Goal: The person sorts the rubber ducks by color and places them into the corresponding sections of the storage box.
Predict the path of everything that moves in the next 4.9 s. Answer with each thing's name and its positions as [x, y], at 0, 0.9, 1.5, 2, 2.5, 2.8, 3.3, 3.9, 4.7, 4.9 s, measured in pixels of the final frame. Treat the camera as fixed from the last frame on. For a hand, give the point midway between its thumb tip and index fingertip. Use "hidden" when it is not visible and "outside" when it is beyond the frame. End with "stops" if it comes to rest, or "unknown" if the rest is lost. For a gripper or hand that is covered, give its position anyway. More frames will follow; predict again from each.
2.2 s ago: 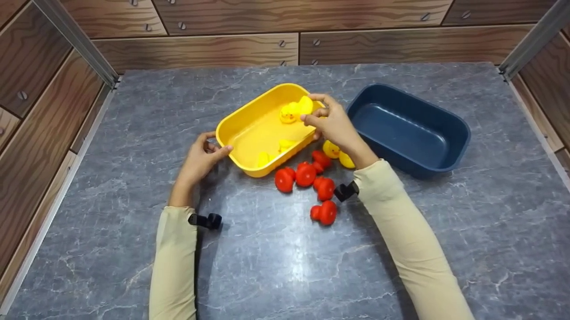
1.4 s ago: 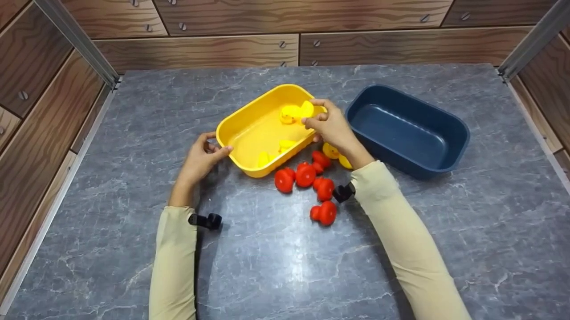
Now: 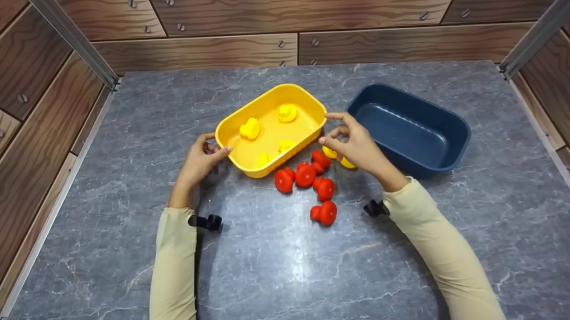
yellow rubber duck: [347, 162] [347, 162] [349, 156] [349, 157] [348, 157] [348, 158] [348, 158] [348, 151] [340, 136] [336, 131]
right hand: [329, 134] [347, 159] [352, 161] [356, 163] [356, 163] [355, 162] [355, 161] [355, 155] [348, 141] [344, 138]

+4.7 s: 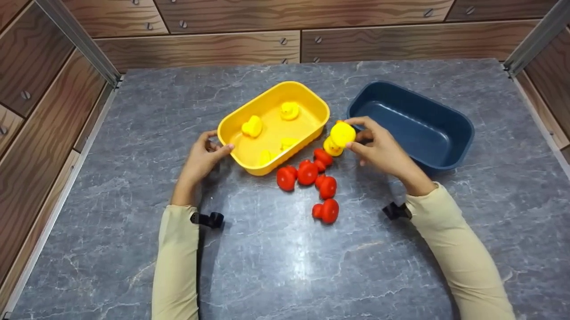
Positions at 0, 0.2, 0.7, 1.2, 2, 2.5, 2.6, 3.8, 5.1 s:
yellow rubber duck: [343, 134] [338, 129] [321, 119] [308, 112] [298, 114] [272, 122] stops
right hand: [351, 140] [347, 136] [331, 125] [320, 117] [310, 119] [318, 122] [323, 123] [346, 142] [341, 152]

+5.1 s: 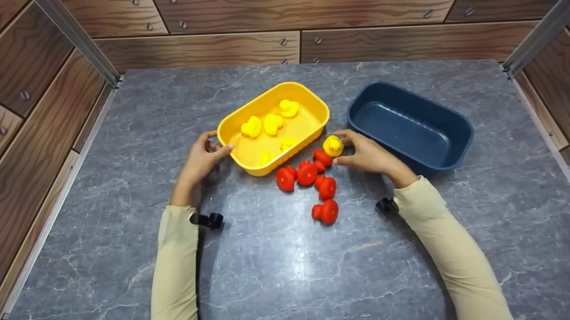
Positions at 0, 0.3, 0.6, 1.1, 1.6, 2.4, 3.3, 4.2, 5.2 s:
yellow rubber duck: [333, 146] [333, 146] [333, 146] [334, 146] [334, 147] [335, 142] [319, 119] [305, 111] [307, 126]
right hand: [340, 152] [340, 153] [340, 153] [342, 152] [344, 153] [347, 150] [331, 128] [317, 120] [328, 120]

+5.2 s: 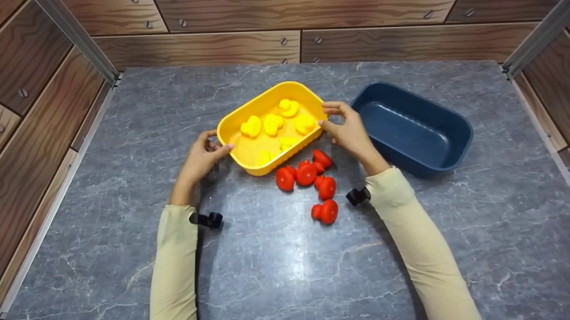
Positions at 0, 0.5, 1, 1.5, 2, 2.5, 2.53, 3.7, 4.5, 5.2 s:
red rubber duck: [325, 212] [325, 212] [325, 212] [325, 212] [325, 212] [325, 212] [325, 212] [326, 211] [327, 208] [332, 197]
left hand: [237, 144] [229, 139] [260, 145] [301, 172] [321, 198] [329, 209] [329, 209] [328, 217] [328, 213] [332, 206]
right hand: [328, 120] [351, 112] [372, 113] [390, 116] [403, 117] [438, 112] [440, 111] [460, 124] [457, 133] [458, 134]

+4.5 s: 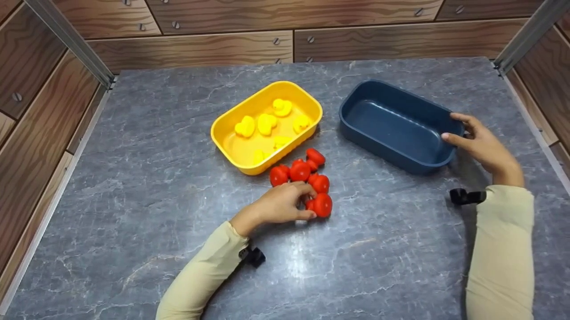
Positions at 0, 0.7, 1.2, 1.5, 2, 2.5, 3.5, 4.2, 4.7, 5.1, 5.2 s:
red rubber duck: [321, 205] [325, 195] [334, 179] [351, 169] [386, 157] [391, 142] [374, 119] [427, 130] stops
left hand: [322, 210] [325, 203] [335, 189] [353, 179] [386, 169] [392, 153] [376, 129] [375, 123] [370, 133] [357, 145] [354, 147]

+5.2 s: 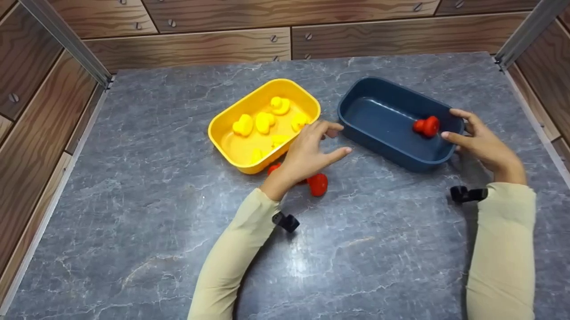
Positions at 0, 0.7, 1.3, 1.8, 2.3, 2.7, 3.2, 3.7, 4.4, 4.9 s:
red rubber duck: [317, 184] [317, 184] [317, 184] [322, 185] [321, 185] [321, 185] [323, 181] [329, 173] [336, 168] [338, 162]
left hand: [352, 145] [337, 173] [332, 184] [331, 188] [330, 189] [328, 189] [332, 187] [334, 177] [338, 171] [340, 165]

